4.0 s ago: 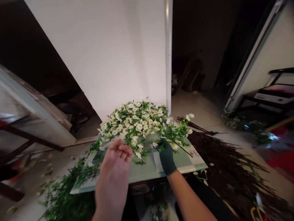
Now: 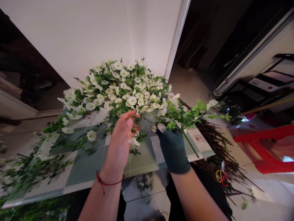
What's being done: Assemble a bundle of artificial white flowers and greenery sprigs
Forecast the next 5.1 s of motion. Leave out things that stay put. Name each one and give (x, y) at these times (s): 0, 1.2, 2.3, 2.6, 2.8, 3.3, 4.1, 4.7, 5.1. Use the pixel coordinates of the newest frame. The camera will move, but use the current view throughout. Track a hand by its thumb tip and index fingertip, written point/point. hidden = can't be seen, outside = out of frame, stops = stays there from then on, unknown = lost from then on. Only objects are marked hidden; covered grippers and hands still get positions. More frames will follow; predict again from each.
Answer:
branched green stem with leaves and flowers: (183, 119) (188, 118) (187, 117) (186, 117) (186, 117) (185, 118) (187, 120) (188, 120) (191, 123)
white flower sprig: hidden (130, 129) (128, 132) (128, 132) (128, 131) (127, 131) (127, 131) (124, 132) (124, 131)
right hand: (156, 125)/(156, 124) (158, 128)/(162, 123) (157, 130)/(164, 124) (156, 130)/(163, 124) (156, 130)/(160, 124) (156, 133)/(159, 128) (157, 131)/(161, 127) (156, 134)/(159, 130) (157, 135)/(161, 132)

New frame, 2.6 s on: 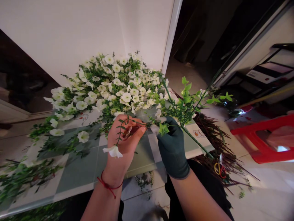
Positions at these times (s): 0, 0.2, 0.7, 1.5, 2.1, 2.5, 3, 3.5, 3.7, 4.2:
branched green stem with leaves and flowers: (184, 113) (184, 112) (183, 114) (185, 116) (185, 116) (189, 119) (189, 116) (196, 116) (198, 116) (195, 116)
white flower sprig: (121, 132) (121, 131) (120, 131) (119, 131) (116, 132) (117, 132) (117, 134) (140, 128) (137, 128) (135, 129)
left hand: (146, 125)/(137, 125) (144, 126)/(135, 128) (146, 128)/(133, 132) (146, 128)/(143, 129) (144, 129)/(137, 130) (146, 131)/(140, 130) (146, 131)/(140, 132) (120, 122)/(122, 119) (126, 131)/(129, 130) (114, 133)/(121, 127)
right hand: (151, 128)/(158, 122) (151, 128)/(155, 122) (152, 131)/(154, 126) (153, 130)/(157, 124) (152, 132)/(155, 128) (153, 133)/(157, 130) (155, 134)/(160, 128) (167, 124)/(171, 123) (166, 124)/(170, 121) (164, 125)/(166, 120)

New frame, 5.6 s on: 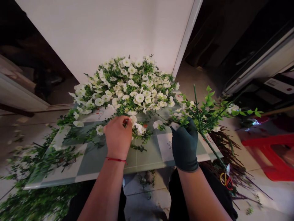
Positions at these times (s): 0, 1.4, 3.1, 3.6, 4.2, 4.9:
branched green stem with leaves and flowers: (200, 118) (183, 119) (188, 117) (189, 117) (187, 115) (187, 114)
white flower sprig: (147, 127) (143, 137) (151, 142) (150, 141) (148, 144) (148, 144)
white flower sprig: (129, 120) (128, 135) (135, 133) (131, 131) (133, 132) (135, 133)
left hand: (128, 120)/(130, 122) (135, 119)/(137, 115) (153, 130)/(145, 122) (147, 123)/(143, 118) unknown
right hand: (173, 125)/(175, 120) (152, 132)/(156, 125) (156, 132)/(163, 126) (156, 132)/(163, 127) (156, 130)/(158, 121) (159, 130)/(161, 123)

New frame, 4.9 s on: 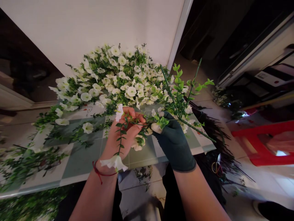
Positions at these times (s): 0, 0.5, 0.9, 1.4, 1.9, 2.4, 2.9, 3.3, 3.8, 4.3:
white flower sprig: (139, 141) (143, 139) (144, 137) (144, 137) (145, 136) (147, 136) (149, 139) (149, 140) (152, 145) (133, 137)
white flower sprig: (122, 131) (126, 129) (126, 128) (128, 127) (130, 126) (133, 125) (132, 128) (135, 129) (137, 132) (92, 114)
left hand: (139, 123)/(133, 119) (145, 121)/(135, 119) (146, 120)/(136, 118) (143, 120)/(137, 119) (146, 121)/(138, 119) (148, 121)/(138, 118) (147, 120)/(141, 119) (146, 119)/(142, 121) (152, 123)/(145, 124) (123, 118)/(107, 114)
right hand: (151, 126)/(153, 118) (152, 124)/(158, 116) (152, 122)/(157, 117) (152, 122)/(156, 117) (154, 122)/(156, 116) (155, 121)/(158, 116) (157, 125)/(160, 125) (156, 124)/(158, 117) (156, 127)/(157, 119) (156, 128)/(158, 122)

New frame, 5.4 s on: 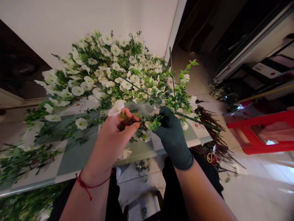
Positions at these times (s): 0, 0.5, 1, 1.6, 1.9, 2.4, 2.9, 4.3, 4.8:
white flower sprig: (124, 117) (126, 117) (126, 117) (125, 117) (125, 118) (125, 118) (124, 118) (125, 121) (127, 122)
left hand: (139, 123)/(132, 126) (142, 122)/(134, 123) (141, 123)/(134, 121) (142, 122)/(132, 121) (141, 122)/(133, 121) (142, 122)/(132, 121) (141, 119)/(131, 120) (144, 121)/(132, 124) (144, 121)/(135, 124)
right hand: (146, 124)/(150, 117) (147, 123)/(153, 116) (148, 123)/(152, 115) (151, 124)/(155, 117) (153, 125)/(156, 118) (152, 124)/(154, 116) (153, 124)/(156, 117) (151, 122)/(154, 118) (151, 122)/(153, 114)

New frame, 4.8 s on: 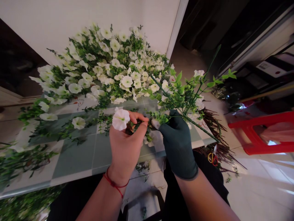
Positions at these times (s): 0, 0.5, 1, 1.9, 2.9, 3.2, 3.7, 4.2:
branched green stem with leaves and flowers: (184, 103) (183, 100) (183, 100) (178, 100) (185, 102) (188, 103) (191, 106) (188, 104)
left hand: (146, 121)/(135, 125) (147, 122)/(137, 124) (147, 123)/(136, 124) (147, 128)/(134, 126) (148, 126)/(134, 124) (148, 124)/(133, 124) (152, 127)/(138, 125) (151, 128)/(143, 125)
right hand: (153, 122)/(155, 114) (156, 125)/(159, 116) (155, 126)/(156, 118) (154, 133)/(158, 122) (154, 129)/(154, 123) (152, 128)/(155, 123) (158, 128)/(156, 126) (160, 129)/(155, 125)

